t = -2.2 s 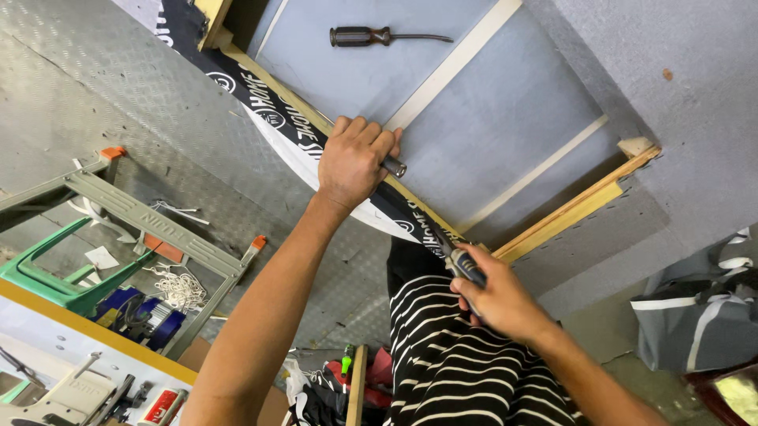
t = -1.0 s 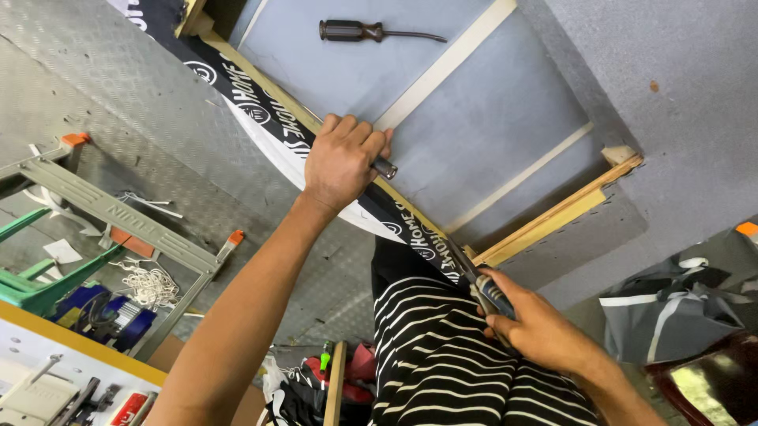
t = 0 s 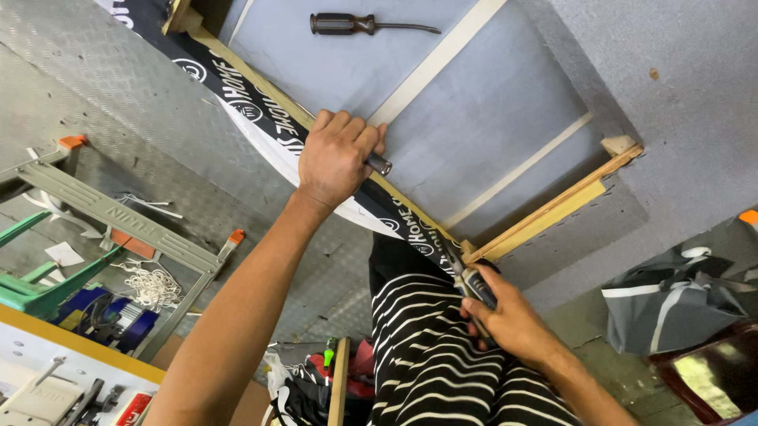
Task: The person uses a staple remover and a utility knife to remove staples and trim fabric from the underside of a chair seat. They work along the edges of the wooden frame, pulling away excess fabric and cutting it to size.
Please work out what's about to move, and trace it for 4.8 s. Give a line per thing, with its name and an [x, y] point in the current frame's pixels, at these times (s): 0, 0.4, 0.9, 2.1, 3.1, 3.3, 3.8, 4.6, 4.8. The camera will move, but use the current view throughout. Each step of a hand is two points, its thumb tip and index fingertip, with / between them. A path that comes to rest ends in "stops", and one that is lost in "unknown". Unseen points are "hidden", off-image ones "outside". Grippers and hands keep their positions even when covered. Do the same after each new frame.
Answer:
needle-nose pliers with blue and grey handles: [469, 284] [471, 271] [610, 344] [470, 289] [456, 283] [454, 280] [433, 294] [430, 291] [429, 288]
long screwdriver with dark metal-capped handle: [375, 163] [375, 163] [391, 167] [423, 213] [412, 224] [414, 224] [415, 223] [441, 216] [441, 223]
left hand: [386, 135]/[372, 150] [383, 130]/[365, 146] [392, 172]/[397, 161] [416, 226]/[420, 214] [398, 244]/[414, 225] [403, 250]/[415, 225] [402, 242]/[420, 219] [435, 233]/[437, 221] [432, 230]/[432, 219]
right hand: [463, 305]/[460, 273] [467, 295]/[464, 270] [605, 343]/[609, 331] [471, 310]/[460, 285] [457, 301]/[448, 276] [454, 304]/[444, 274] [417, 314]/[439, 280] [419, 316]/[433, 276] [417, 320]/[436, 275]

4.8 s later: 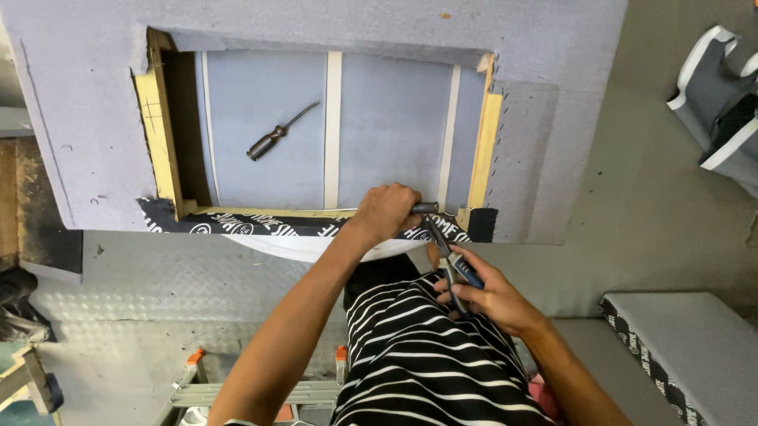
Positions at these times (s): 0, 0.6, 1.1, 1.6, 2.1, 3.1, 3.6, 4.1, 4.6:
needle-nose pliers with blue and grey handles: [450, 260] [480, 261] [451, 225] [445, 201] [448, 198] stops
long screwdriver with dark metal-capped handle: [420, 208] [364, 236] [364, 246] [379, 244] [187, 224] [352, 201] [376, 196] [377, 195] [328, 107]
left hand: [418, 218]/[412, 211] [357, 262]/[352, 255] [344, 255]/[355, 223] [363, 254]/[370, 233] [225, 189]/[239, 219] [332, 210]/[356, 194] [361, 207]/[371, 205] [373, 198]/[368, 194] [357, 96]/[339, 130]
right hand: [456, 290]/[450, 248] [484, 290]/[478, 250] [456, 253]/[446, 210] [456, 225]/[437, 189] [461, 220]/[440, 187] [454, 217]/[451, 188] stops

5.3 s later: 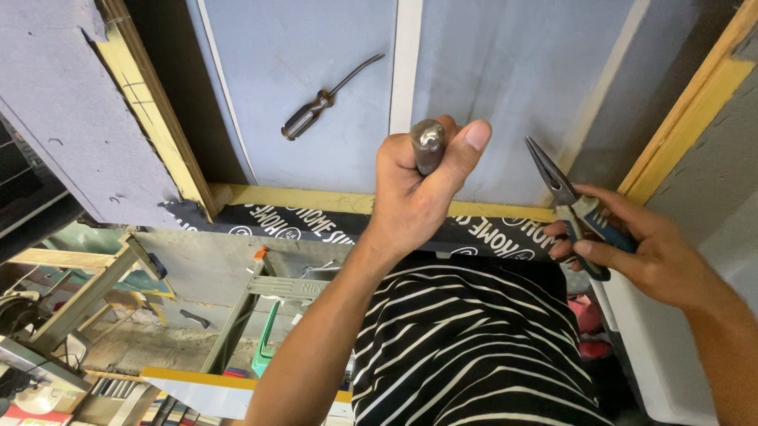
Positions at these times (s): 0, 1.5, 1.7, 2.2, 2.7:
needle-nose pliers with blue and grey handles: [574, 209] [618, 167] outside [575, 138] outside
long screwdriver with dark metal-capped handle: [428, 146] [471, 103] [490, 120] [488, 135] [460, 378]
left hand: [478, 131]/[441, 183] [494, 96]/[494, 101] [514, 107]/[498, 135] [509, 121]/[494, 142] [513, 315]/[470, 346]
right hand: [579, 243]/[570, 185] [619, 252]/[615, 143] [673, 191]/[713, 100] [649, 201]/[613, 154] [745, 172]/outside

